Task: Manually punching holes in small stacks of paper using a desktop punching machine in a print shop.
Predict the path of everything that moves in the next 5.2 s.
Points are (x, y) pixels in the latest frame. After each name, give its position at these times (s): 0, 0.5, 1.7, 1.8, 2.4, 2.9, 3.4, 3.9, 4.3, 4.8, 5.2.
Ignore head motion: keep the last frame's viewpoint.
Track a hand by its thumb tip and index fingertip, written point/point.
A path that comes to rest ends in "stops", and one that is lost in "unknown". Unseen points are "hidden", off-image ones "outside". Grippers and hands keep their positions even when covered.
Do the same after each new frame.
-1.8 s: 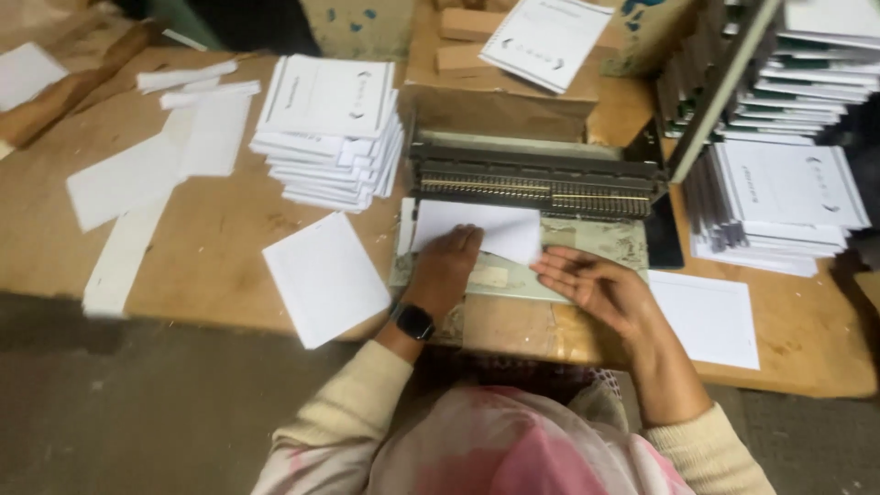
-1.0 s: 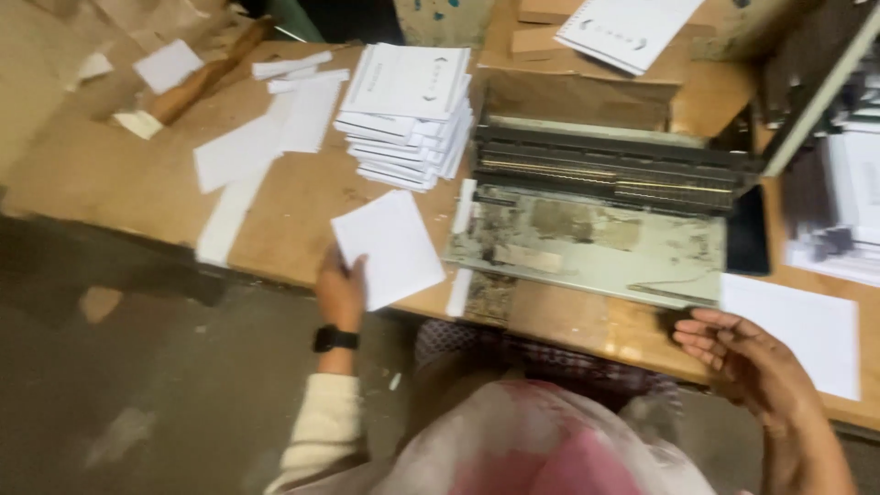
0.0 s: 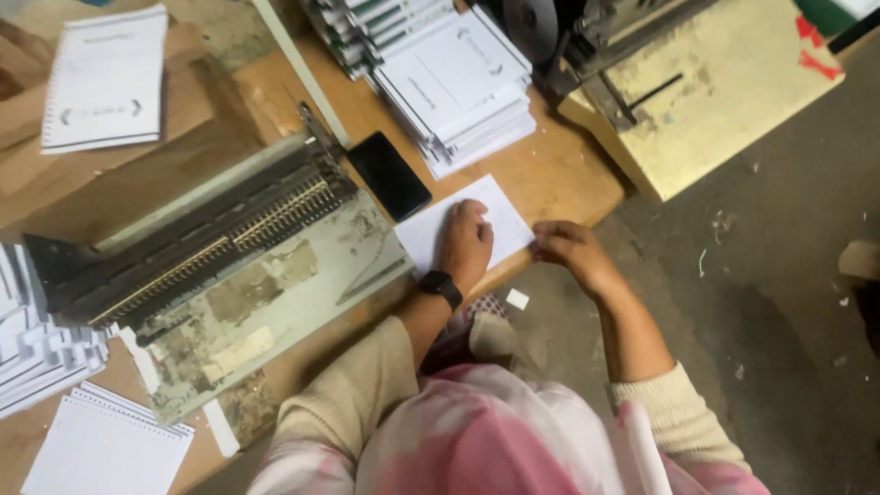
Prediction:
thin batch of lined sheets: (463, 231) (462, 226) (462, 229) (459, 231) (463, 237) (279, 289) (248, 283) (196, 310) (178, 322) (180, 319) (182, 314)
punching machine lever: (300, 69) (300, 69) (300, 69) (300, 69) (300, 69) (300, 69) (300, 69) (300, 69) (300, 69) (310, 46) (376, 214)
left hand: (484, 224)/(482, 213) (484, 216)/(484, 209) (491, 209)/(480, 212) (493, 209)/(481, 213) (495, 287)/(492, 288) (304, 329)/(311, 316) (263, 310)/(268, 302) (216, 339)/(205, 320) (209, 344)/(197, 322) (198, 346)/(188, 326) (200, 346)/(188, 324)
right hand: (536, 238)/(534, 230) (522, 228)/(531, 230) (517, 247)/(532, 228) (512, 244)/(518, 224) (538, 238)/(548, 218) (356, 270)/(352, 247) (320, 263)/(317, 245) (247, 275)/(258, 256) (217, 294)/(244, 272) outside (425, 303)/(448, 266)

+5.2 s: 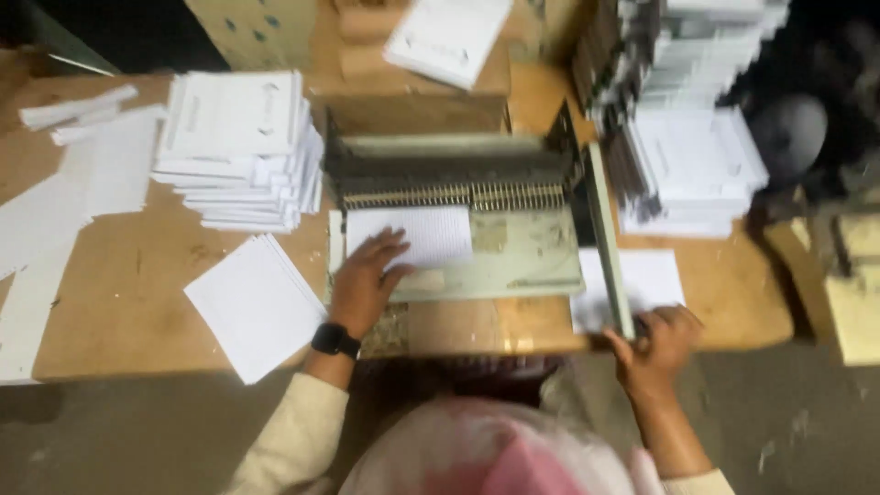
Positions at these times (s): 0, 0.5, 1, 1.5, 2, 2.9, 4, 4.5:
thin batch of lined sheets: (408, 237) (413, 243) (411, 243) (411, 243) (408, 244) (261, 309) stops
punching machine lever: (609, 241) (639, 80) (616, 90) stops
left hand: (410, 268)/(409, 246) (415, 275)/(414, 251) (399, 231)/(387, 211) (401, 230)/(382, 207) (423, 265)/(415, 234) (230, 324)/(223, 324) (642, 338)/(649, 318) (642, 337)/(647, 319)
right hand: (610, 333)/(645, 314) outside (515, 248)/(503, 227) (519, 247)/(517, 213) (527, 270)/(494, 245) (554, 296)/(525, 282) (698, 324)/(692, 315) (683, 300)/(689, 293)

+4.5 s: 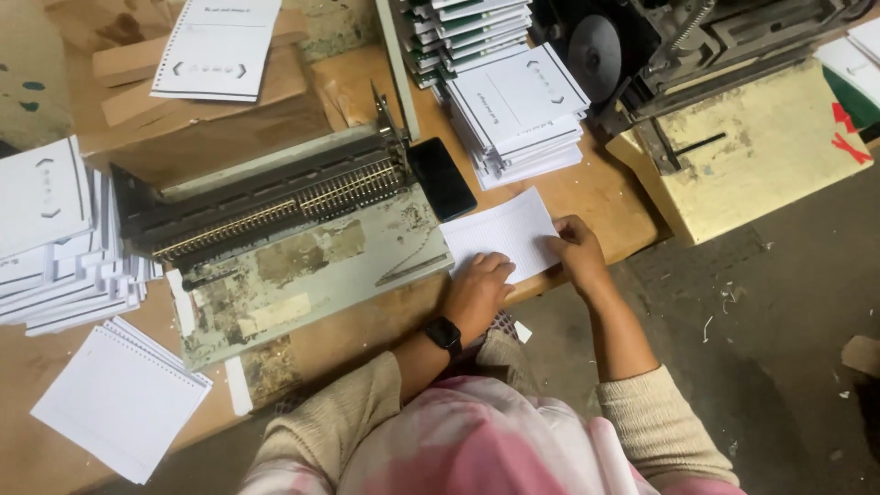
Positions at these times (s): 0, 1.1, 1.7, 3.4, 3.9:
thin batch of lined sheets: (500, 241) (348, 266) (293, 257) (247, 272) (247, 278)
punching machine lever: (396, 69) (396, 69) (396, 69) (496, 184) (465, 180)
left hand: (513, 288)/(514, 269) (360, 324)/(366, 304) (295, 292)/(297, 279) (251, 309)/(253, 289) (258, 310)/(255, 285)
right hand: (550, 236)/(556, 227) (430, 260)/(431, 249) (361, 247)/(360, 231) (532, 249)/(558, 222) (491, 264)/(519, 215)

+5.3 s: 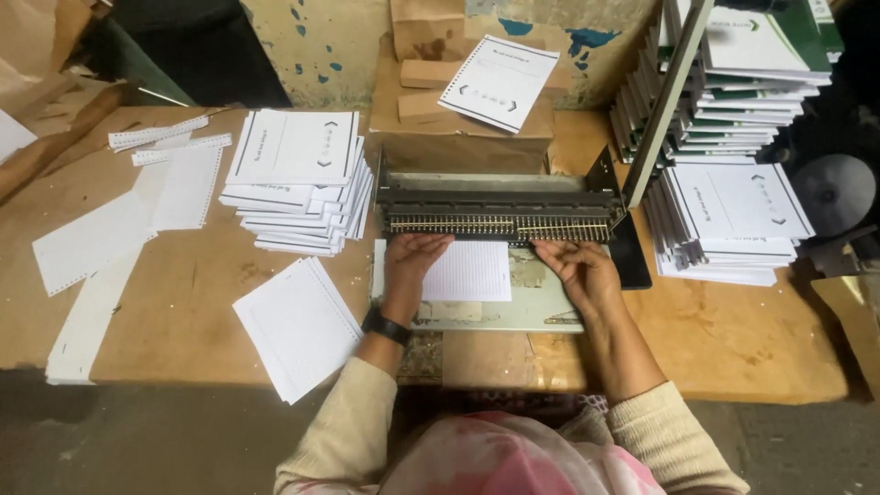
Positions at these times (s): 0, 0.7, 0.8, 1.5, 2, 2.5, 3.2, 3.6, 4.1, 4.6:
thin batch of lined sheets: (454, 271) (454, 271) (452, 271) (310, 304) (303, 325) hidden hidden hidden hidden hidden
stack of punched pages with printed cover: (300, 329) (300, 329) (300, 329) (300, 329) (300, 329) (288, 368) (446, 310) (496, 273) (501, 279) (509, 281)
left hand: (439, 248)/(429, 238) (449, 263)/(440, 240) (457, 284)/(457, 255) (287, 319)/(278, 311) (283, 371)/(257, 377) (277, 404)/(272, 387) (399, 314)/(382, 290) (450, 275)/(431, 245) (457, 274)/(436, 254) (457, 281)/(438, 254)
right hand: (566, 260)/(557, 238) (564, 271)/(548, 253) (566, 287)/(534, 266) (556, 320)/(527, 306) (539, 338)/(509, 326) (355, 421)/(326, 370) (491, 330)/(491, 305) (543, 285)/(552, 255) (531, 284)/(556, 259) (532, 283)/(552, 270)

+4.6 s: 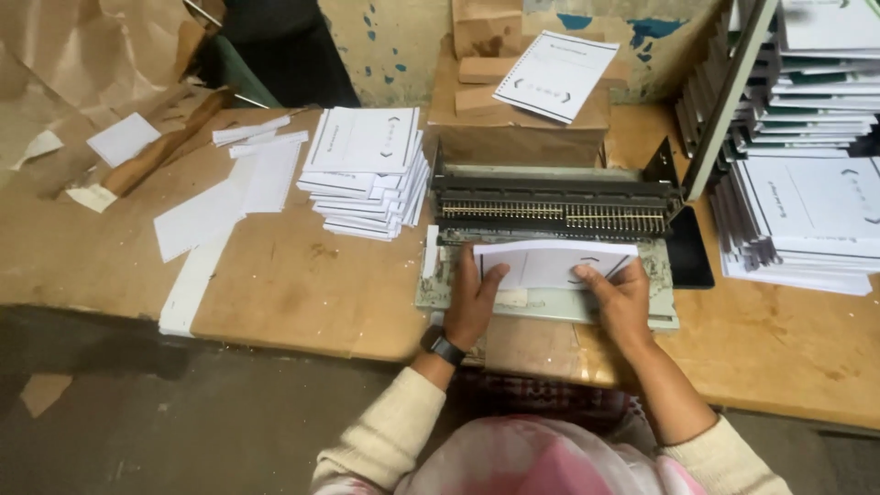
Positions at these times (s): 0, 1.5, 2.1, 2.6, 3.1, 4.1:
stack of punched pages with printed cover: (554, 265) (267, 270) (269, 232) (267, 230) (262, 233) (246, 250)
left hand: (501, 259)/(485, 235) (252, 313)/(254, 313) (254, 261)/(256, 261) (243, 259)/(253, 264) (256, 264)/(245, 272) (247, 299)/(245, 301)
right hand: (576, 267)/(598, 255) (573, 301)/(582, 282) (575, 299)/(576, 283) (576, 300)/(576, 286) (576, 303)/(578, 288) (573, 297)/(575, 283)

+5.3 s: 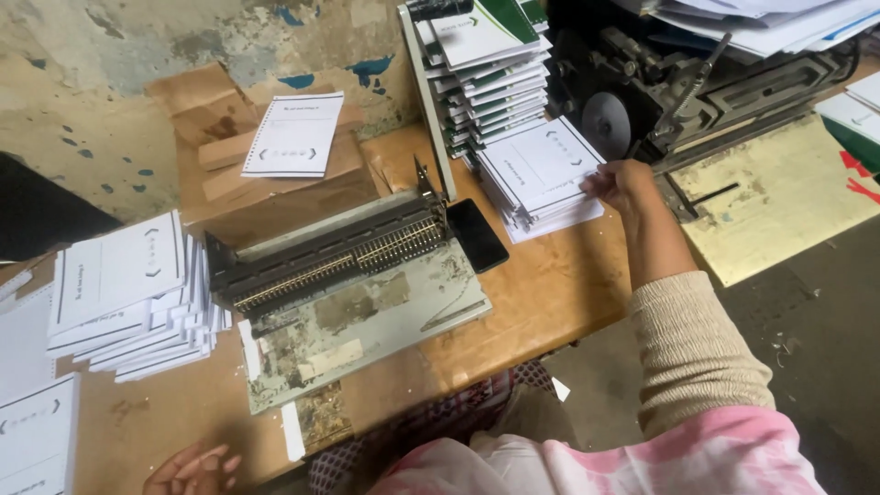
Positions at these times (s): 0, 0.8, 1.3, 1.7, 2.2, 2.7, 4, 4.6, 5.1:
stack of unpunched pages with printed cover: (542, 161) (545, 164) (544, 164) (545, 165) (494, 186) (451, 421) (451, 356) (456, 355) (575, 311)
right hand: (602, 171)/(600, 172) (605, 174)/(603, 174) (607, 175)/(598, 172) (585, 157)/(601, 162) (538, 172)/(544, 163) (471, 388)/(456, 378) (475, 355)/(488, 341) (489, 352)/(501, 339) (599, 314)/(611, 302)

